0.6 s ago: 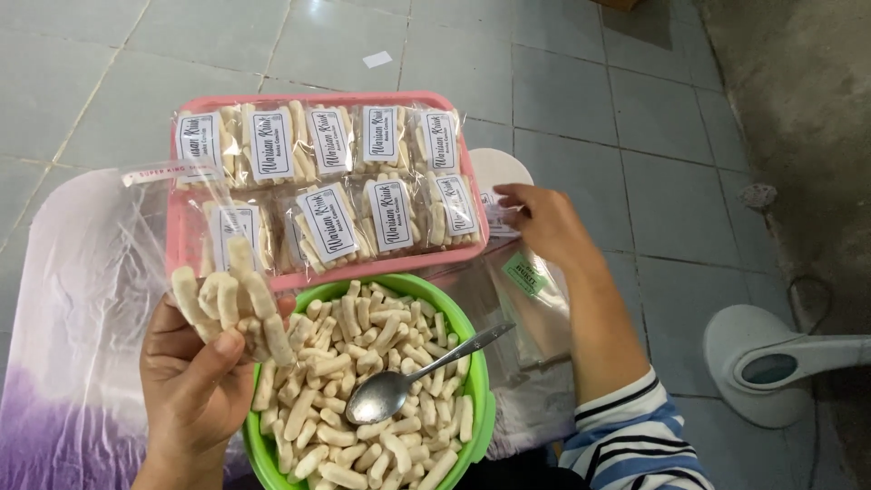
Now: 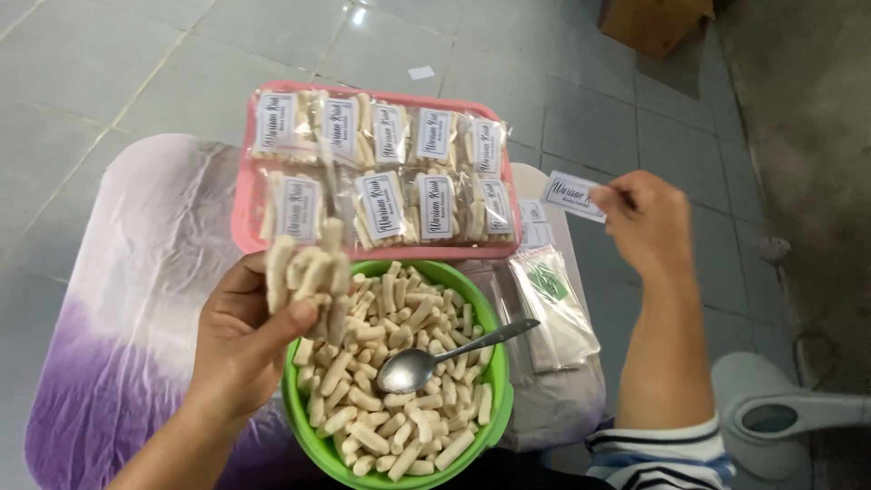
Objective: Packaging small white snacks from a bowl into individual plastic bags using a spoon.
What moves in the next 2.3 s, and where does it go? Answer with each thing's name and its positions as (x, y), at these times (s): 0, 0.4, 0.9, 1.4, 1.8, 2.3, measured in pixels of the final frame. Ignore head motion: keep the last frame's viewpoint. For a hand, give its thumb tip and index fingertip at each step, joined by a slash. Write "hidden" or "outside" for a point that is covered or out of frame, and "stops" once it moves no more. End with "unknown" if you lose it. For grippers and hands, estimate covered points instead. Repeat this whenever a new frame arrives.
clear plastic bag of white snacks: (310, 252) (326, 157) (396, 179) (424, 206) (449, 254) (489, 273)
white printed paper label: (577, 196) (580, 174) (572, 229) (490, 301) (499, 288) hidden
left hand: (311, 313)/(300, 258) (317, 249)/(296, 194) (371, 237)/(363, 182) (375, 237)/(379, 217) (420, 312)/(415, 233) (404, 265)/(422, 233)
right hand: (597, 197)/(605, 200) (613, 155)/(619, 145) (587, 184)/(585, 167) (487, 253)/(494, 222) (499, 244)/(505, 233) (553, 271)/(560, 279)

